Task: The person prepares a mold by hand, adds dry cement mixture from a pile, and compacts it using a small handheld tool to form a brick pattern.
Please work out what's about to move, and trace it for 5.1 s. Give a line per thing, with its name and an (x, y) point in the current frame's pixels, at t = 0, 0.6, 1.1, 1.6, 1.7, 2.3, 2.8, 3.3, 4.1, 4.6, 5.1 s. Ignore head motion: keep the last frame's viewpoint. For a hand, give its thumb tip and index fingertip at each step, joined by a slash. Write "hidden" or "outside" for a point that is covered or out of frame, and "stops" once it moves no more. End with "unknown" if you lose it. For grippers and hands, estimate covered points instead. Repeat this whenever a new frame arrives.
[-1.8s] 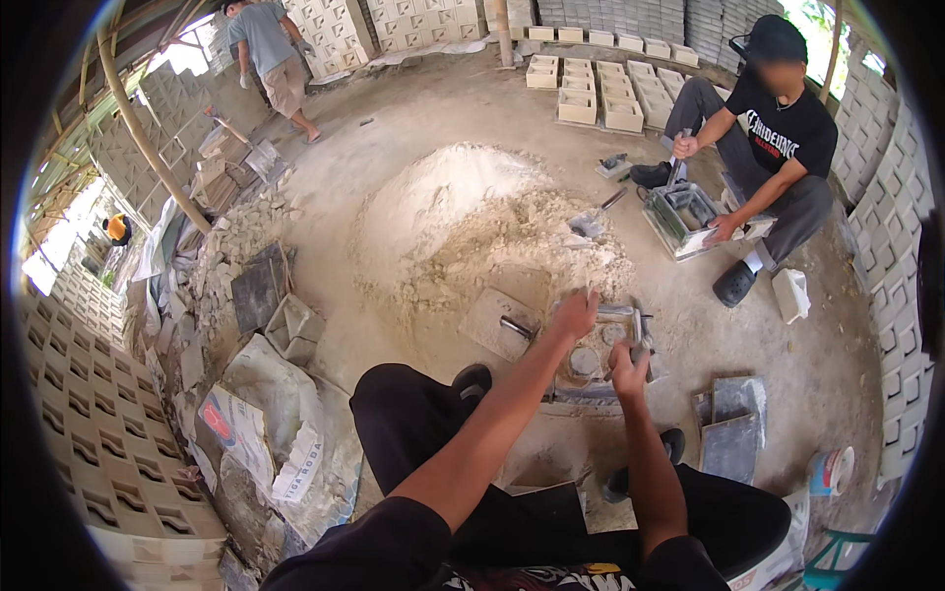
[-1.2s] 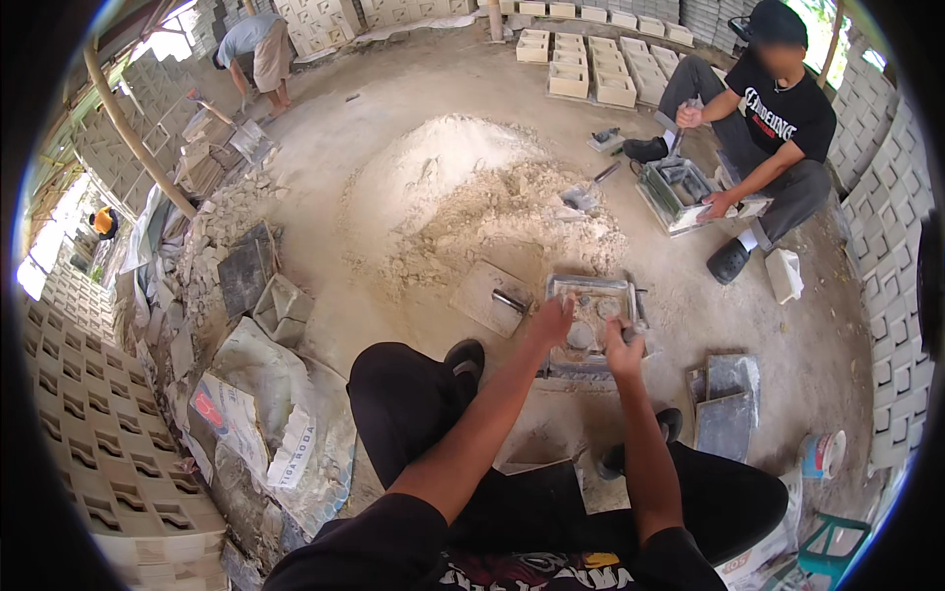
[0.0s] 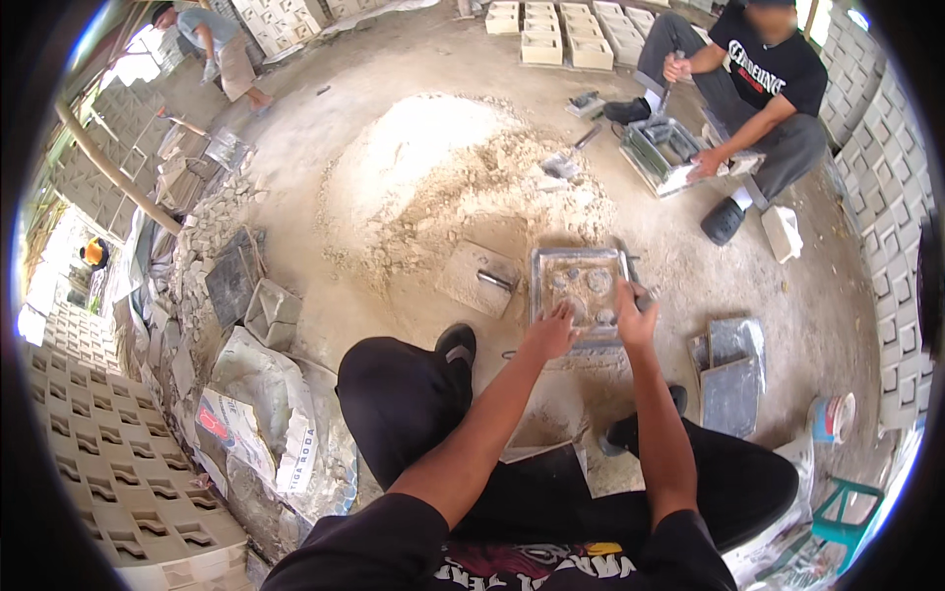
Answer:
metal hand tamper: (638, 301) (642, 298) (641, 303) (656, 299) (654, 302) (645, 305) (622, 287) (632, 302) (636, 280) (634, 280) (651, 284)
left hand: (576, 331)/(569, 306) (580, 322)/(572, 293) (574, 333)/(571, 305) (577, 324)/(572, 297) (575, 324)/(571, 298) (571, 319)/(569, 294) (557, 309)/(546, 283) (555, 316)/(539, 294) (557, 317)/(548, 298) (552, 315)/(545, 297) (553, 310)/(546, 292)
right hand: (620, 283)/(616, 298) (622, 283)/(623, 297) (632, 279)/(630, 299) (638, 279)/(634, 296) (637, 283)/(632, 300) (632, 279)/(628, 302) (606, 276)/(603, 290) (612, 282)/(608, 294) (628, 255)/(621, 280) (628, 253)/(622, 285) (639, 261)/(625, 287)

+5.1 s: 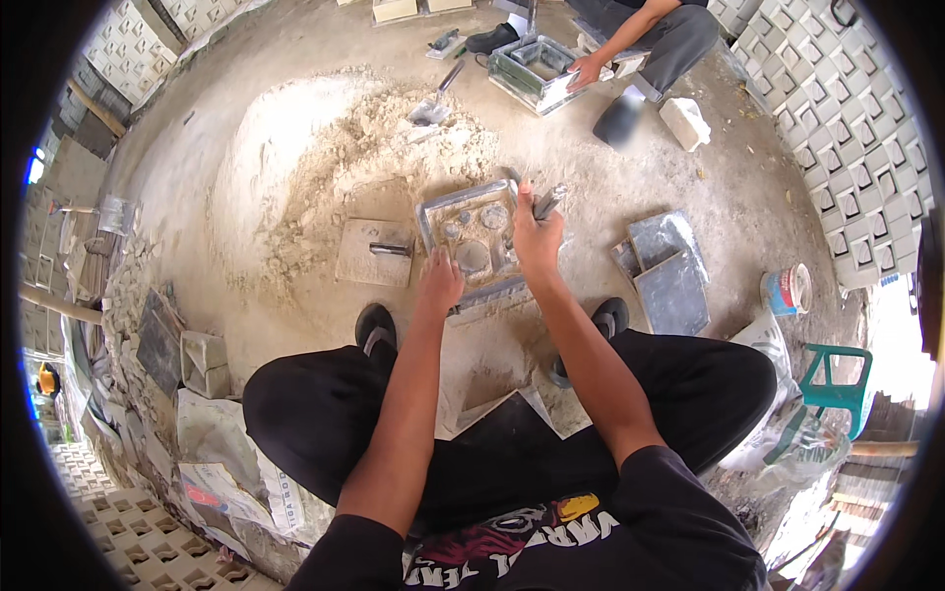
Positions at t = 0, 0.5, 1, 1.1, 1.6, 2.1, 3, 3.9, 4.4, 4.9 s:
metal hand tamper: (542, 210) (534, 208) (536, 229) (544, 212) (556, 210) (540, 217) (517, 237) (507, 247) (531, 240) (547, 223)
left hand: (454, 264)/(442, 247) (458, 265)/(445, 247) (456, 267)/(443, 250) (459, 262)/(445, 245) (462, 268)/(445, 251) (459, 261)/(441, 246) (453, 254)/(438, 248) (440, 248)/(445, 253) (466, 245)/(472, 245) (480, 251)/(482, 250)
right hand: (521, 189)/(514, 220) (521, 186)/(516, 220) (511, 210)/(521, 232) (515, 212)/(529, 230) (538, 201)/(547, 223) (518, 214)/(525, 226) (489, 238)/(500, 253) (473, 245)/(484, 261) (498, 233)/(510, 251) (518, 216)/(525, 236)

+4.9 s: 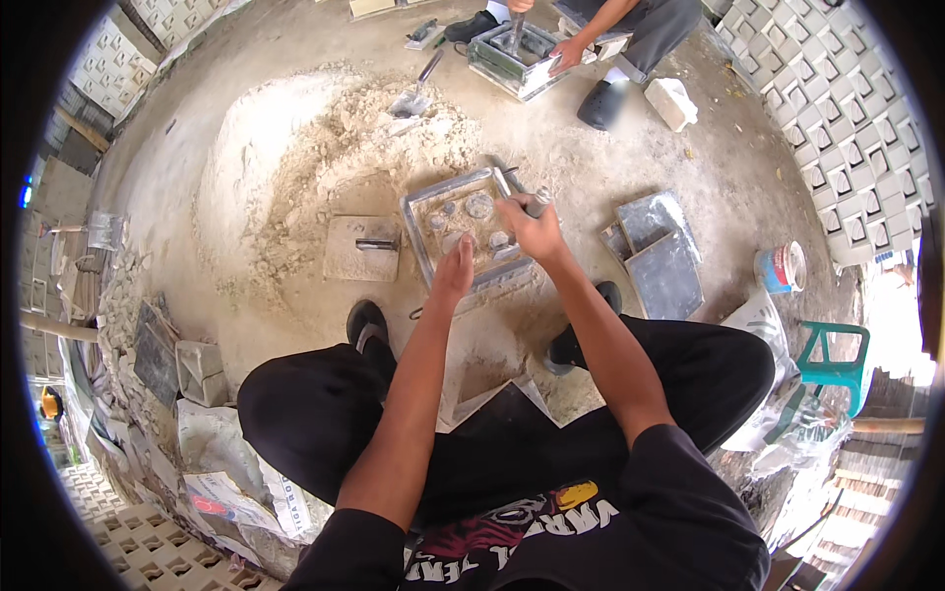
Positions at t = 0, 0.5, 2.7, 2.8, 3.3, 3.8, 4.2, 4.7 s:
metal hand tamper: (532, 207) (536, 198) (479, 230) (492, 221) (458, 223) (455, 242) (461, 232) (484, 232)
left hand: (465, 239)/(468, 237) (434, 233)/(432, 233) (414, 237)/(419, 241) (413, 237)/(420, 243) (401, 241)/(422, 239) (400, 248)/(418, 246) (403, 239)/(422, 236) (405, 249)/(424, 246)
right hand: (501, 201)/(509, 221) (508, 198)/(515, 215) (459, 221)/(468, 240) (464, 219)/(477, 240) (437, 221)/(451, 238) (431, 241)/(447, 254) (435, 238)/(447, 248) (446, 236)/(457, 244)

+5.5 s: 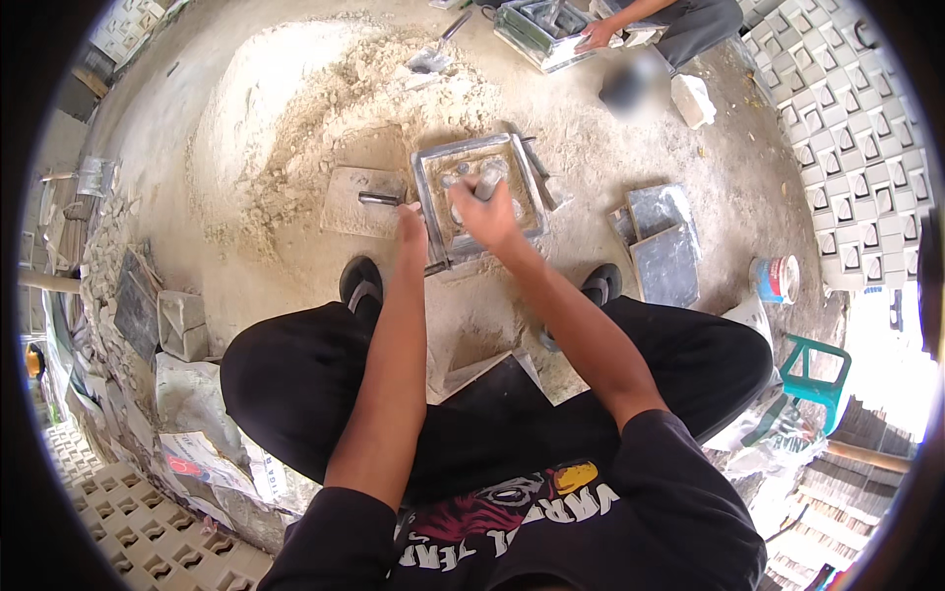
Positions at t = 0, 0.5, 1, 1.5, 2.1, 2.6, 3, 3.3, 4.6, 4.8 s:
metal hand tamper: (484, 183) (490, 208) (509, 195) (535, 167) (543, 164) (536, 170) (539, 184) (532, 129) (518, 168) (539, 169)
left hand: (401, 205)/(420, 203) (397, 210)/(414, 210) (388, 200)/(406, 211) (447, 220)/(426, 203) (439, 219)/(420, 202) (453, 221)/(432, 204) (462, 230)/(438, 209) (433, 211)/(404, 198) (426, 202)/(400, 184) (426, 197)/(403, 178)
right hand: (457, 192)/(464, 205) (459, 202)/(466, 212) (474, 190)/(488, 211) (530, 133)/(522, 173) (531, 131)/(517, 169) (523, 143)/(510, 174) (529, 152)/(518, 187) (531, 90)/(520, 140) (485, 163)/(496, 176) (500, 165)/(512, 177)

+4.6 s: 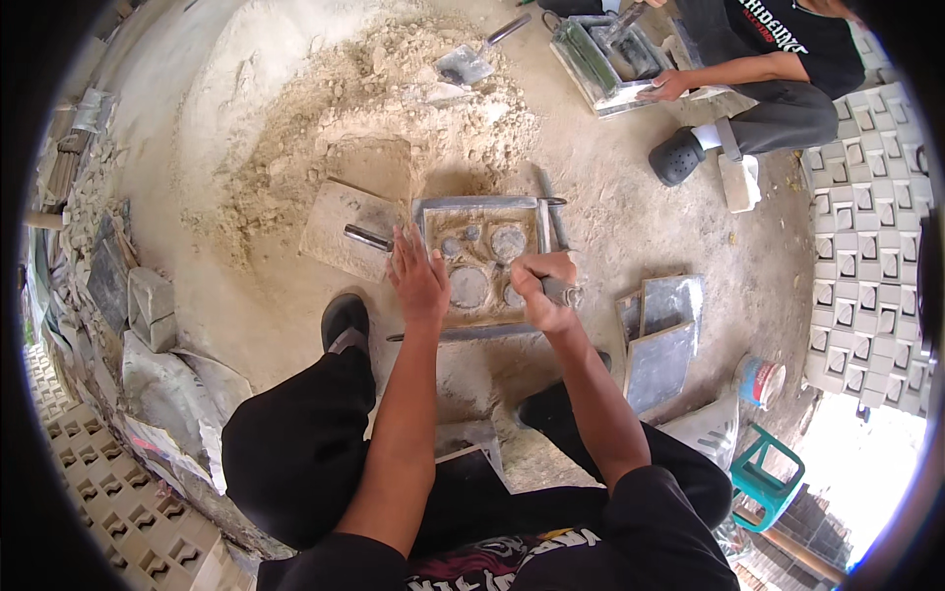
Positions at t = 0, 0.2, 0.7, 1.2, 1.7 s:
metal hand tamper: (557, 290) (581, 298) (574, 211) (567, 194) (584, 176)
right hand: (519, 271)/(528, 289) (536, 278)/(546, 294) (582, 177)/(560, 205) (569, 163)/(561, 171) (591, 150)/(601, 151)

